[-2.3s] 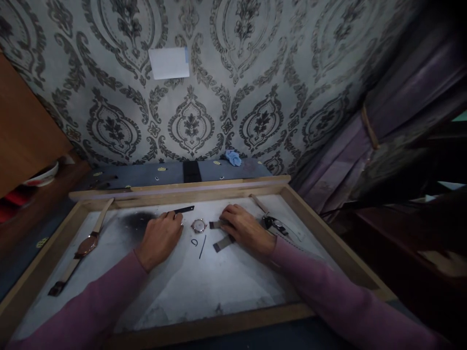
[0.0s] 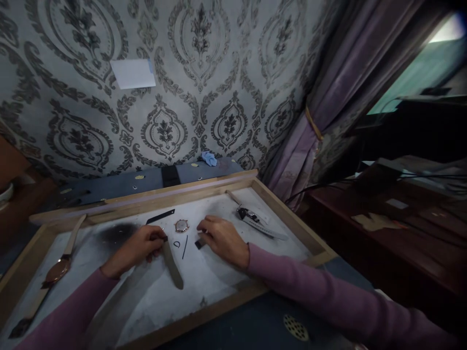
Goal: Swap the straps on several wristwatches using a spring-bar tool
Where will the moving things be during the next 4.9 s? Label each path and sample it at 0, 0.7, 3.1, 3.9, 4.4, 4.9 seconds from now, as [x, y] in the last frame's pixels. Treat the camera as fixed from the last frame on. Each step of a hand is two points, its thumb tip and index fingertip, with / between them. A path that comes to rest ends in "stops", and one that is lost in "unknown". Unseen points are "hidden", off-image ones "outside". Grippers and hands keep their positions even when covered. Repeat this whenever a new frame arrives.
gray-brown watch strap half: [172, 264] [174, 263] [166, 244] [166, 266] stops
left hand: [166, 243]/[167, 242] [164, 240]/[168, 240] [155, 238]/[162, 238] [158, 232]/[159, 236] [166, 234]/[166, 224] [166, 232]/[166, 222]
right hand: [203, 234]/[198, 233] [214, 234]/[213, 233] [187, 234]/[185, 226] [185, 232]/[182, 223] [185, 231]/[180, 227] [183, 232]/[181, 235]

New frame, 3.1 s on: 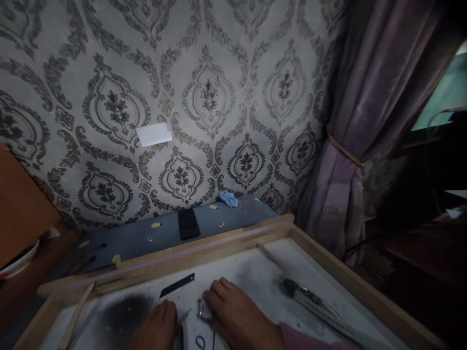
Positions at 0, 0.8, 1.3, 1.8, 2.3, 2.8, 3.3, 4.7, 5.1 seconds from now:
round silver watch case: [205, 310] [203, 318] [200, 319] [197, 326] [201, 320] outside [203, 320] [215, 345] outside
gray-brown watch strap half: [180, 338] outside outside outside outside outside outside [197, 336] [203, 345]
left hand: [166, 323]/[175, 323] [169, 320]/[170, 327] [180, 321]/[180, 301] [181, 319]/[181, 298] [181, 312]/[184, 321] [188, 323]/[188, 342] [174, 317]/[169, 325] outside outside
right hand: [210, 321]/[205, 304] [206, 319]/[202, 304] [206, 321]/[199, 311] [204, 323]/[201, 329] [196, 310]/[204, 314] outside/[198, 338] [199, 324]/[206, 312] [195, 320]/[207, 347] [202, 336]/[209, 347]

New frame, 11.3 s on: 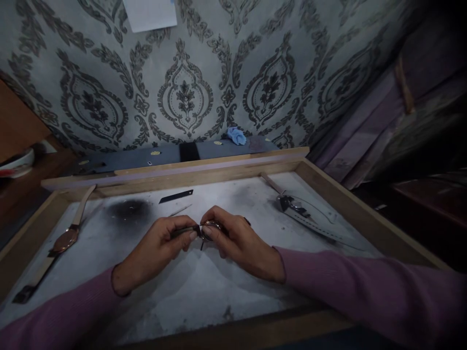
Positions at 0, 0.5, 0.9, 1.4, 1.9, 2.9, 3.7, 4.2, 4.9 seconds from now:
gray-brown watch strap half: [188, 230] [189, 231] [188, 233] [187, 234] [188, 236] [179, 240] [184, 235] stops
thin metal spring-bar tool: [181, 210] [181, 210] [181, 210] [181, 210] [181, 210] [181, 210] [182, 216] [187, 223] [190, 226]
left hand: [199, 233]/[200, 243] [202, 234]/[208, 244] [201, 235]/[202, 251] [200, 237]/[204, 251] [200, 238]/[197, 252] [170, 198]/[170, 202] [180, 214]/[183, 216] [181, 217]/[184, 228] [187, 222]/[187, 233]
right hand: [205, 226]/[204, 232] [204, 225]/[203, 233] [201, 225]/[202, 233] [197, 237]/[201, 234] [195, 237]/[202, 237] [197, 234]/[203, 236] [200, 231]/[205, 231] [197, 233]/[205, 231] [196, 234]/[206, 231]

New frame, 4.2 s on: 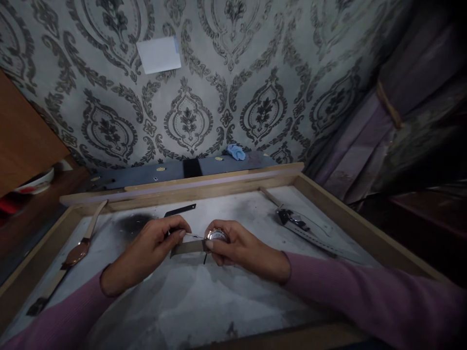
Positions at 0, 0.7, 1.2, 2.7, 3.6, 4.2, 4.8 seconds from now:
thin metal spring-bar tool: [190, 235] [193, 237] [194, 238] [196, 241] [197, 242] [197, 243] [189, 234]
left hand: [185, 231]/[188, 241] [190, 235]/[190, 246] [191, 236]/[191, 247] [194, 243]/[193, 253] [193, 243]/[192, 252] [194, 243]/[192, 254] [190, 234]/[187, 245]

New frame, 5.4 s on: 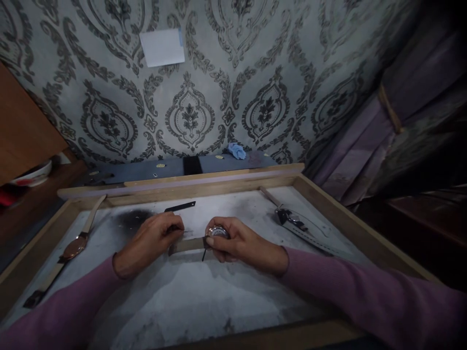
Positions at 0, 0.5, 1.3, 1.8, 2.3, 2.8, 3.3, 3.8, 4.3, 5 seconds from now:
thin metal spring-bar tool: [185, 231] [184, 236] [186, 312] stops
flat black knife blade: [180, 206] [180, 206] [180, 206] [181, 208] [182, 208] [188, 210] [196, 215] [185, 210] [189, 212] [192, 222]
left hand: [181, 230]/[181, 237] [179, 228]/[179, 235] [179, 215]/[180, 216] [177, 211]/[177, 212] [176, 214]/[176, 213] [185, 215]/[181, 221] [193, 220]/[195, 227] [184, 210]/[190, 212] [186, 214]/[193, 213] [191, 221]/[189, 232]

